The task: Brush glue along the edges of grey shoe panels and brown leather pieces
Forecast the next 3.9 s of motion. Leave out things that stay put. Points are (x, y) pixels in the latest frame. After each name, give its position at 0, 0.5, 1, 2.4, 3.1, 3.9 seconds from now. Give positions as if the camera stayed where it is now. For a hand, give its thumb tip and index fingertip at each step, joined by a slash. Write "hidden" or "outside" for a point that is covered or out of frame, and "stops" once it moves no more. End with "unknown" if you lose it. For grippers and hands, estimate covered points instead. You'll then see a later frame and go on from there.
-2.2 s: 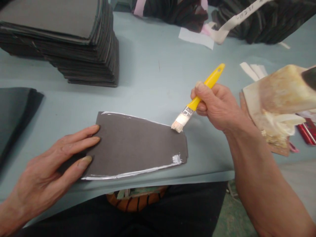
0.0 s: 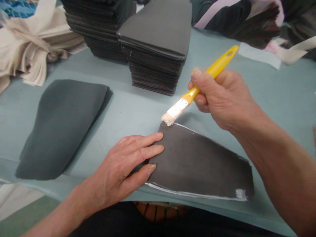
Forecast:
yellow-handled glue brush: (199, 86) (198, 84) hidden (228, 84) (234, 80) (252, 98)
left hand: (150, 164)/(163, 151) (149, 163)/(163, 150) (147, 162)/(162, 150) (145, 161)/(162, 149) (143, 160)/(162, 148) (144, 158)/(162, 147)

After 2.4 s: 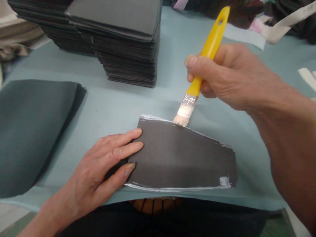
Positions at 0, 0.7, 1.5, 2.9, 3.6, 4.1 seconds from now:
yellow-handled glue brush: (202, 68) (207, 62) (229, 82) (241, 79) (287, 86) (300, 88)
left hand: (126, 162)/(142, 147) (124, 161)/(142, 146) (124, 159)/(142, 146) (121, 158)/(142, 141) (118, 158)/(140, 140) (118, 156)/(140, 140)
right hand: (178, 63)/(195, 87) (184, 56)/(196, 86) (204, 78)/(221, 99) (217, 72)/(227, 98) (251, 82)/(261, 107) (260, 81)/(271, 109)

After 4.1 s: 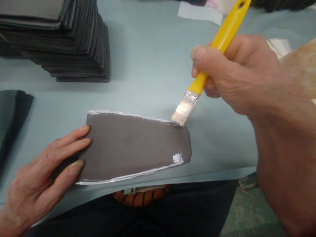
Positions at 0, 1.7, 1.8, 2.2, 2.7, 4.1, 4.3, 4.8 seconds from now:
yellow-handled glue brush: (212, 58) hidden hidden hidden (215, 178) (222, 171) (219, 175) (233, 197)
left hand: (76, 160)/(87, 139) (79, 161)/(89, 139) (80, 161)/(90, 139) (85, 160)/(91, 140) (85, 161)/(92, 139) stops

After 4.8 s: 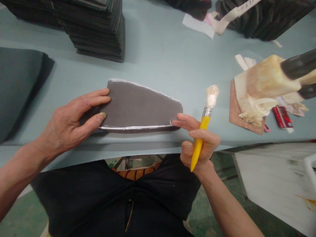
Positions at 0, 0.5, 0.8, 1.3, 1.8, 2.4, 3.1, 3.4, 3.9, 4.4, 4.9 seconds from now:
yellow-handled glue brush: (203, 128) (207, 125) (212, 124) (205, 119) (213, 118) (198, 109) (206, 110) (196, 109) (196, 108) (199, 107) (196, 106)
right hand: (183, 144)/(189, 137) (190, 137)/(193, 129) (192, 138)/(196, 127) (189, 135)/(193, 125) (192, 135)/(197, 124) (165, 119)/(187, 105) (177, 121)/(194, 104) (166, 123)/(185, 105) (169, 121)/(186, 104) (173, 118)/(189, 102) (167, 119)/(186, 101)

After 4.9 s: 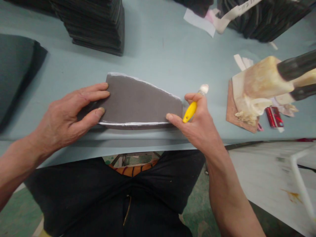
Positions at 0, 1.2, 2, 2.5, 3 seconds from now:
yellow-handled glue brush: (196, 103) (256, 128) (214, 117) (220, 138) (215, 153)
right hand: (167, 116)/(186, 99) (292, 117)/(244, 115) (231, 98)/(214, 113) (230, 129)/(220, 136) (215, 145)/(207, 148)

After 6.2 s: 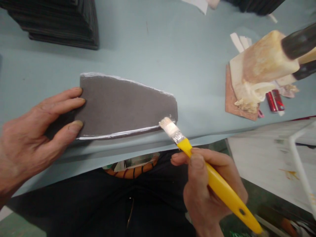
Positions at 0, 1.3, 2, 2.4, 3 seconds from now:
yellow-handled glue brush: (205, 169) (201, 173) (194, 185) (222, 175) (190, 173)
left hand: (78, 124)/(85, 97) (86, 132)/(87, 99) stops
right hand: (195, 150)/(193, 153) (187, 156)/(186, 158) (180, 161)/(179, 162) (209, 151)/(205, 155) (180, 157)/(176, 162)

